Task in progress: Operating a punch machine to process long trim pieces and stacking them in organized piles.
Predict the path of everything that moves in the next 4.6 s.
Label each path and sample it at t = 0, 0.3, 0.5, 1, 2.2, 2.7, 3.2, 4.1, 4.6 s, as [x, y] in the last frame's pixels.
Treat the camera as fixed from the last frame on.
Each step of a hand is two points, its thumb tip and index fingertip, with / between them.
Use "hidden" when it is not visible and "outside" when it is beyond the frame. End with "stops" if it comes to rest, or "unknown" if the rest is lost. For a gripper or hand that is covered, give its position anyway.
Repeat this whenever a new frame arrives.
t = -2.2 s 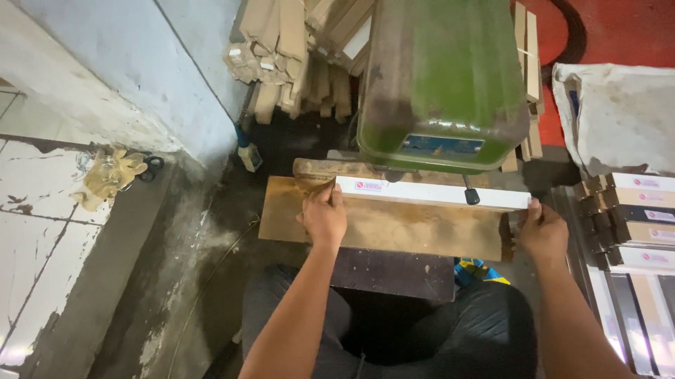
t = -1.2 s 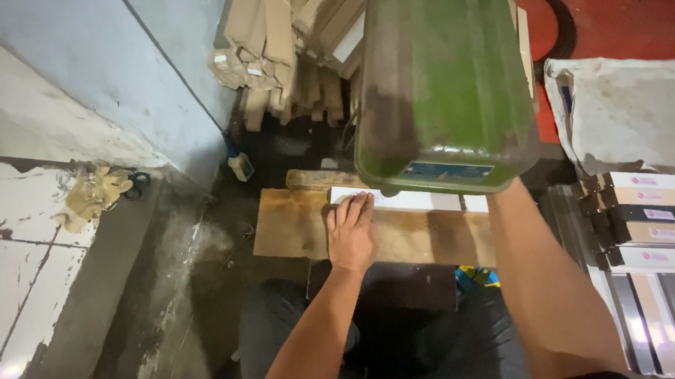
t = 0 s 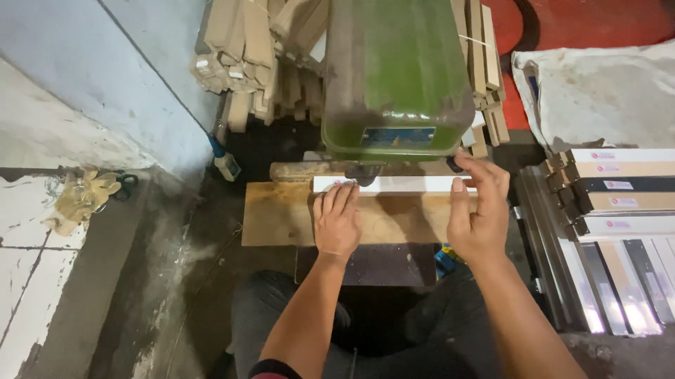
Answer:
white-faced wooden trim piece: [406, 184] [406, 184] [404, 183] [404, 183] [420, 188] [444, 185] stops
machine feed handle with black knobs: [456, 163] [455, 161] [465, 146] [439, 181] stops
left hand: [355, 206]/[357, 185] [355, 206]/[359, 187] [352, 206]/[358, 187] [352, 211]/[358, 186] [323, 191]/[324, 193] [349, 184]/[355, 188] stops
right hand: [460, 180]/[454, 160] [457, 172]/[454, 158] [464, 152]/[465, 139] [465, 81]/[462, 63] [513, 188]/[515, 186] [538, 189]/[540, 184] [536, 182]/[538, 179] [422, 112]/[417, 128] [457, 77]/[445, 60]

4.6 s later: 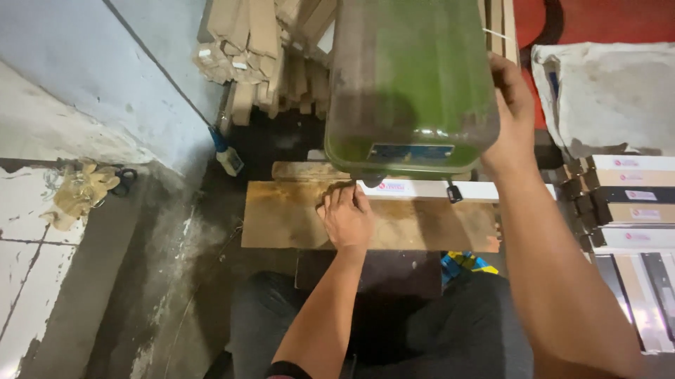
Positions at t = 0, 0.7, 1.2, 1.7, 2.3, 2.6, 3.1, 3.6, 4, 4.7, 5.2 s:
white-faced wooden trim piece: [456, 191] [457, 192] [455, 192] [459, 191] [458, 192] [452, 192] [457, 193] [350, 199] [329, 188] stops
machine feed handle with black knobs: [454, 193] [471, 176] [470, 174] [484, 152] [456, 184] [450, 190] [450, 190] [450, 190] [450, 190] [451, 190] [458, 183]
left hand: [357, 189]/[357, 192] [359, 189]/[357, 193] [359, 188]/[357, 196] [360, 190]/[356, 194] [360, 190]/[356, 194] [360, 190]/[356, 195] [357, 190]/[355, 194] [249, 202]/[249, 201] [228, 191]/[228, 192] [346, 202]/[343, 187] [356, 209]/[358, 188]
right hand: [480, 84]/[468, 64] [476, 201]/[475, 174] [473, 195]/[473, 174] [502, 121]/[498, 116] [456, 154]/[448, 153] [522, 186]/[507, 179] [558, 202]/[558, 201] [450, 208]/[450, 206] [427, 195]/[427, 190] [471, 185]/[458, 199] [434, 142]/[427, 157]

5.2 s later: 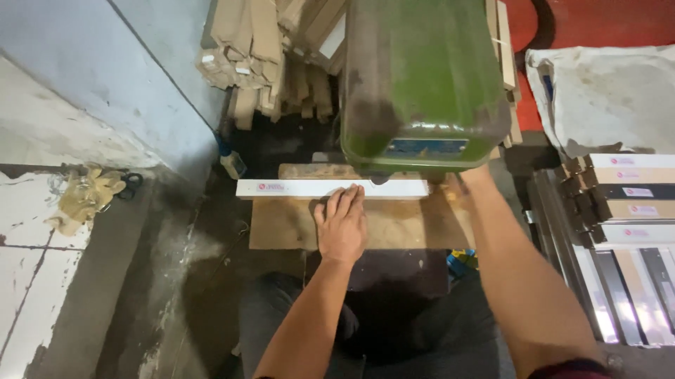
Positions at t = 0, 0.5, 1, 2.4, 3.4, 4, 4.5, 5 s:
white-faced wooden trim piece: [332, 188] [334, 190] [332, 192] [335, 192] [325, 192] [294, 190] stops
machine feed handle with black knobs: [462, 184] [458, 194] [480, 178] [479, 169] [455, 191] [455, 191] [455, 191] [451, 180]
left hand: [361, 212]/[362, 191] [361, 217]/[361, 190] [362, 215]/[365, 191] [364, 211]/[368, 199] [237, 193]/[225, 194] [208, 194]/[197, 195] [323, 206]/[309, 194] [369, 219]/[364, 193]
right hand: [438, 145]/[431, 160] [482, 81]/[482, 68] [485, 195]/[479, 176] [481, 91]/[473, 85] [418, 199]/[420, 199] [388, 193]/[390, 194] [451, 201]/[435, 212] [438, 177]/[430, 189]

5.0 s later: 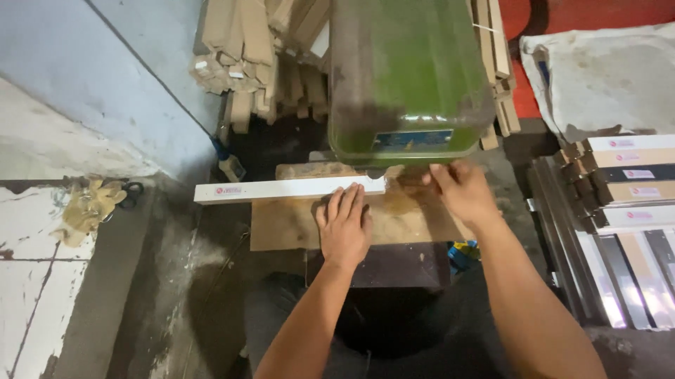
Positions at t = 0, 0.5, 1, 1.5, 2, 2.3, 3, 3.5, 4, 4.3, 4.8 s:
white-faced wooden trim piece: [290, 188] [290, 188] [289, 191] [290, 191] [292, 190] [292, 191] [287, 191] [290, 190] [395, 204] [433, 191] [434, 188]
machine feed handle with black knobs: [447, 169] [466, 167] [479, 148] [469, 162] [487, 131] [448, 183] stops
left hand: [367, 213]/[361, 189] [367, 214]/[361, 187] [365, 214]/[361, 188] [366, 214]/[363, 186] [368, 212]/[364, 186] [368, 212]/[363, 186] [361, 207]/[354, 183] [212, 190]/[195, 200] [317, 215]/[302, 198] [354, 198]/[345, 182] [352, 196]/[348, 180]
right hand: [433, 167]/[426, 179] [463, 56]/[452, 53] [485, 158]/[476, 140] [475, 180]/[469, 163] [490, 125]/[492, 111] [470, 85]/[476, 67] [445, 189]/[437, 187] [377, 189]/[383, 190] [489, 192]/[493, 194] [528, 184]/[530, 185] [526, 177]/[538, 168]

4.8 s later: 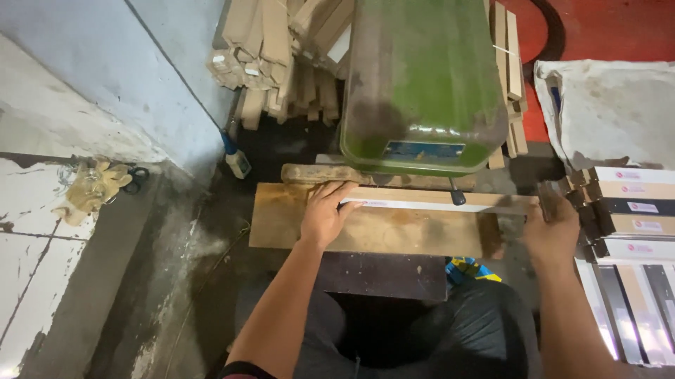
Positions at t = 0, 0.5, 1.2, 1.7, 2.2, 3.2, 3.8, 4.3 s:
white-faced wooden trim piece: [439, 201] [436, 200] [439, 204] [441, 195] [439, 196] [443, 197] [341, 209] [313, 197]
left hand: [356, 201]/[354, 185] [357, 204]/[356, 186] [356, 204]/[356, 185] [353, 200]/[355, 183] [353, 198]/[354, 184] [355, 198]/[355, 184] [250, 215]/[251, 200] [341, 205]/[340, 181]
right hand: [532, 200]/[544, 192] [447, 196]/[451, 194] [468, 209]/[457, 211] [444, 208]/[446, 203] [470, 195]/[460, 211] [516, 212]/[523, 183] [421, 227]/[421, 203] [394, 209]/[406, 190]

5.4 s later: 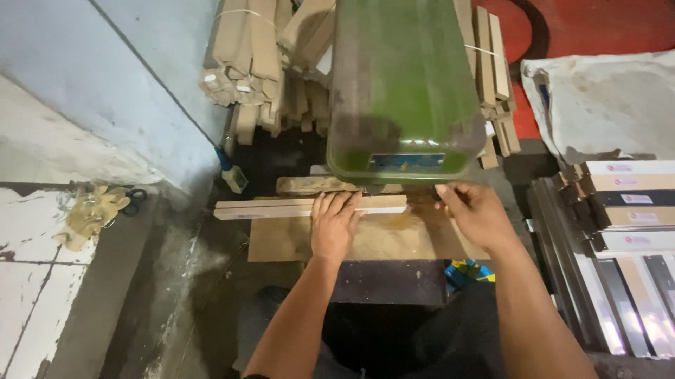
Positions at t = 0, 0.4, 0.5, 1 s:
machine feed handle with black knobs: [443, 191] [454, 192] [457, 188] [443, 195]
right hand: [439, 190]/[439, 199] [429, 188]/[437, 202] [431, 188]/[439, 200] [449, 200]/[440, 201]

